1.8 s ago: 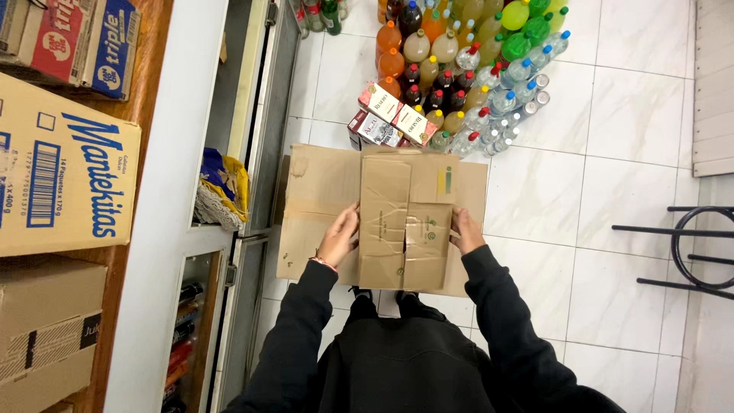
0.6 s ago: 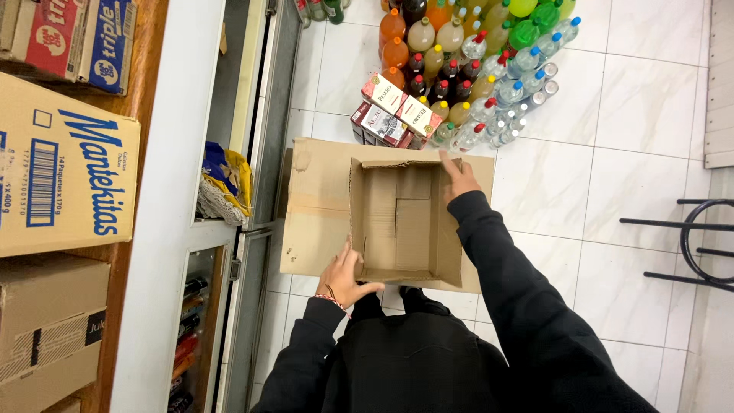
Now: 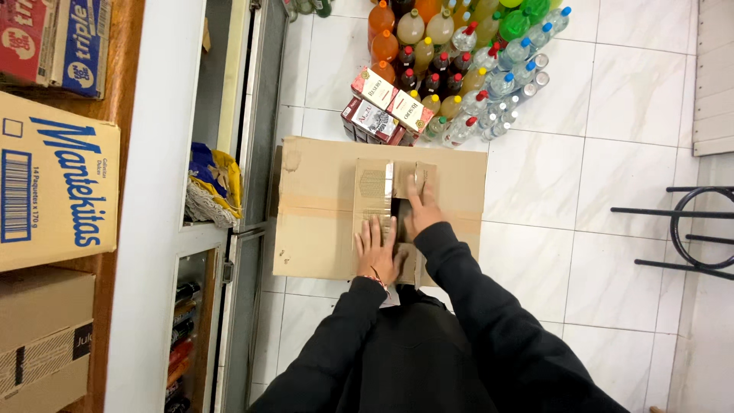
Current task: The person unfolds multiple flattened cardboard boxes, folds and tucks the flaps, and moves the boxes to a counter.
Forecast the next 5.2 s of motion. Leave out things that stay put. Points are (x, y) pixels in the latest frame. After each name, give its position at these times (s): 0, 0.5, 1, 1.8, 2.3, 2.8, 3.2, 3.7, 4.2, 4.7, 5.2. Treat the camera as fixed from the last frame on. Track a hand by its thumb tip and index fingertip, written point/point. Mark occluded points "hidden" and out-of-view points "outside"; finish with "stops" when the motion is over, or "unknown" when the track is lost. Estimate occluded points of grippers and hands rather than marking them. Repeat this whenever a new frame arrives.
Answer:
brown cardboard box with green print: (395, 218) (398, 219) (394, 218) (389, 212) (388, 212) (387, 211) (390, 221) (395, 221) (400, 220) (382, 233) (307, 252)
left hand: (403, 253)/(393, 217) (403, 194)/(411, 171) (403, 170)/(403, 164) (378, 249)/(389, 230) (385, 249)/(384, 226) (390, 224)/(381, 215) (381, 229)/(397, 210) (365, 220)/(358, 203) (360, 208)/(352, 216) (343, 261)/(330, 218) (290, 340)/(250, 335)
right hand: (411, 214)/(410, 175) (413, 238)/(420, 206) (414, 244)/(411, 216) (392, 257)/(387, 227) (391, 254)/(389, 234) (395, 271)/(409, 260) (390, 270)/(384, 247) (427, 210)/(431, 201) (437, 206)/(440, 214) (417, 201)/(414, 187) (342, 232)/(357, 187)

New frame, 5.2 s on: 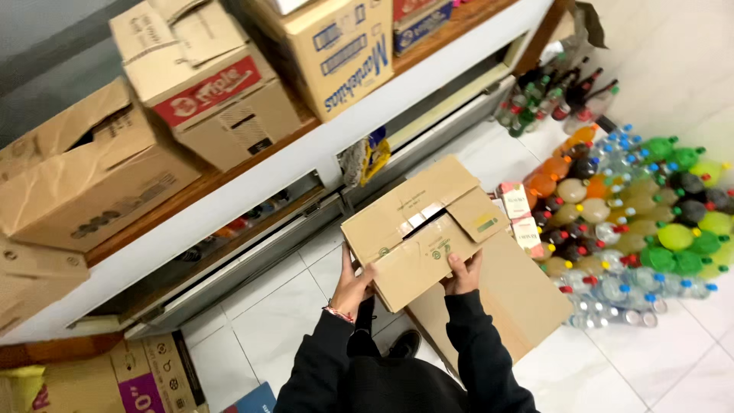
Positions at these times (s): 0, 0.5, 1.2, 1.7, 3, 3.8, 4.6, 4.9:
brown cardboard box with green print: (422, 232) (282, 239) (69, 184) (60, 134) (51, 142) stops
left hand: (377, 261)/(344, 240) (200, 279)/(179, 253) outside outside outside outside outside outside
right hand: (450, 245)/(480, 232) (385, 219)/(377, 205) (196, 160)/(207, 153) (140, 108)/(164, 111) outside outside unknown

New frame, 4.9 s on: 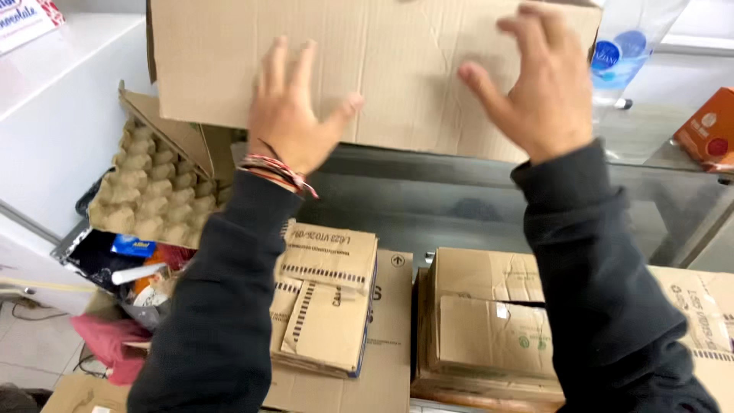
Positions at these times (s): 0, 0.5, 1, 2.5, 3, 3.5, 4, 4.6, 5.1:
large open plain cardboard box: (376, 71) (379, 91) (382, 85) (382, 85) hidden hidden hidden hidden hidden
left hand: (358, 101)/(312, 48) (399, 164)/(367, 117) (410, 187)/(376, 130) outside outside outside outside outside outside
right hand: (465, 67)/(502, 34) (449, 162)/(472, 132) (459, 187)/(478, 157) outside outside outside outside outside outside

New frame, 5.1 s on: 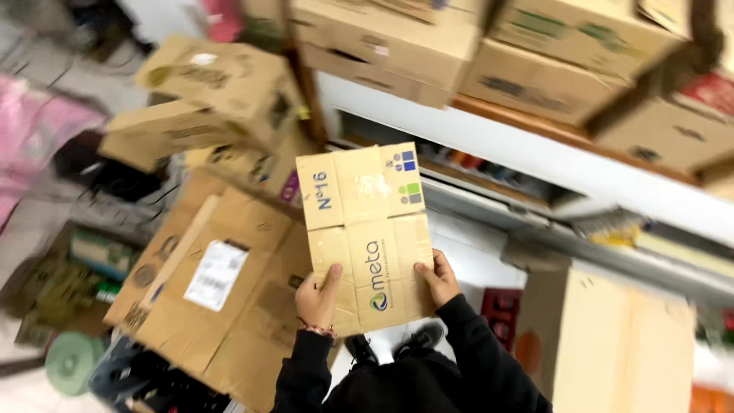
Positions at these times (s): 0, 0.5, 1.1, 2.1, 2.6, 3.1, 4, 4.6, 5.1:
small tan Meta No. 16 cardboard box: (367, 237) (561, 261) (682, 398) outside outside outside outside outside outside
left hand: (343, 264)/(332, 283) (521, 247)/(513, 253) (711, 371)/(674, 336) outside/(681, 407) outside/(712, 405) (678, 410)/(707, 403) outside outside outside
right hand: (419, 262)/(420, 251) (606, 306)/(579, 298) outside outside outside outside outside outside outside

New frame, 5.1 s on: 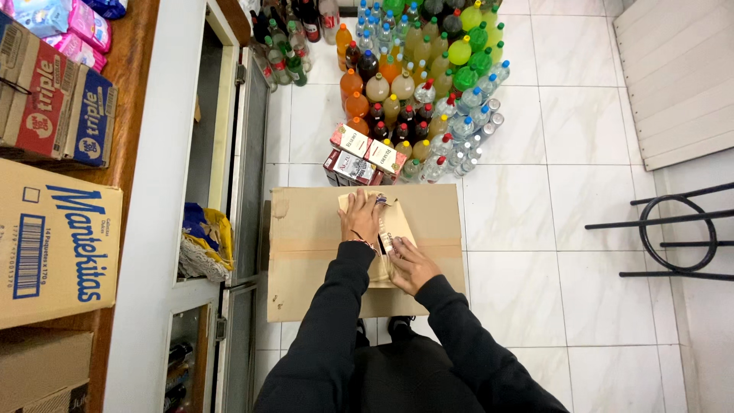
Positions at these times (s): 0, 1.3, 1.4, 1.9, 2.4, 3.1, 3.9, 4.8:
small tan Meta No. 16 cardboard box: (377, 237) (377, 240) (377, 242) (378, 238) (384, 252) (378, 258) stops
left hand: (379, 203)/(375, 193) (371, 244)/(374, 220) (372, 248)/(369, 213) (333, 227)/(344, 229) (370, 259)/(348, 235) (370, 278)/(363, 262) (383, 223)/(372, 217) (373, 272)/(368, 253)
right hand: (391, 269)/(384, 248) (374, 284)/(378, 270) (378, 280)/(372, 262) (404, 227)/(408, 224) (397, 255)/(413, 244) (393, 252)/(386, 237) (402, 267)/(394, 239) (382, 291)/(371, 268)

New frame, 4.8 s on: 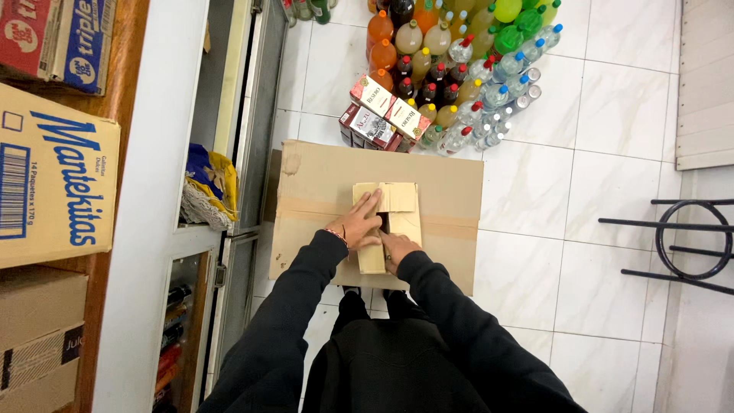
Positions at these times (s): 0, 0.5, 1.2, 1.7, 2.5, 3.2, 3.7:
small tan Meta No. 16 cardboard box: (385, 225) (379, 221) (379, 205) (366, 221) (170, 375) outside outside
left hand: (382, 244)/(379, 222) (374, 227)/(380, 200) (349, 240)/(340, 211) (323, 232)/(321, 212) outside outside outside
right hand: (386, 261)/(378, 236) (379, 257)/(374, 242) (418, 221)/(413, 208) (395, 229)/(398, 199) (271, 353)/(239, 297) outside outside

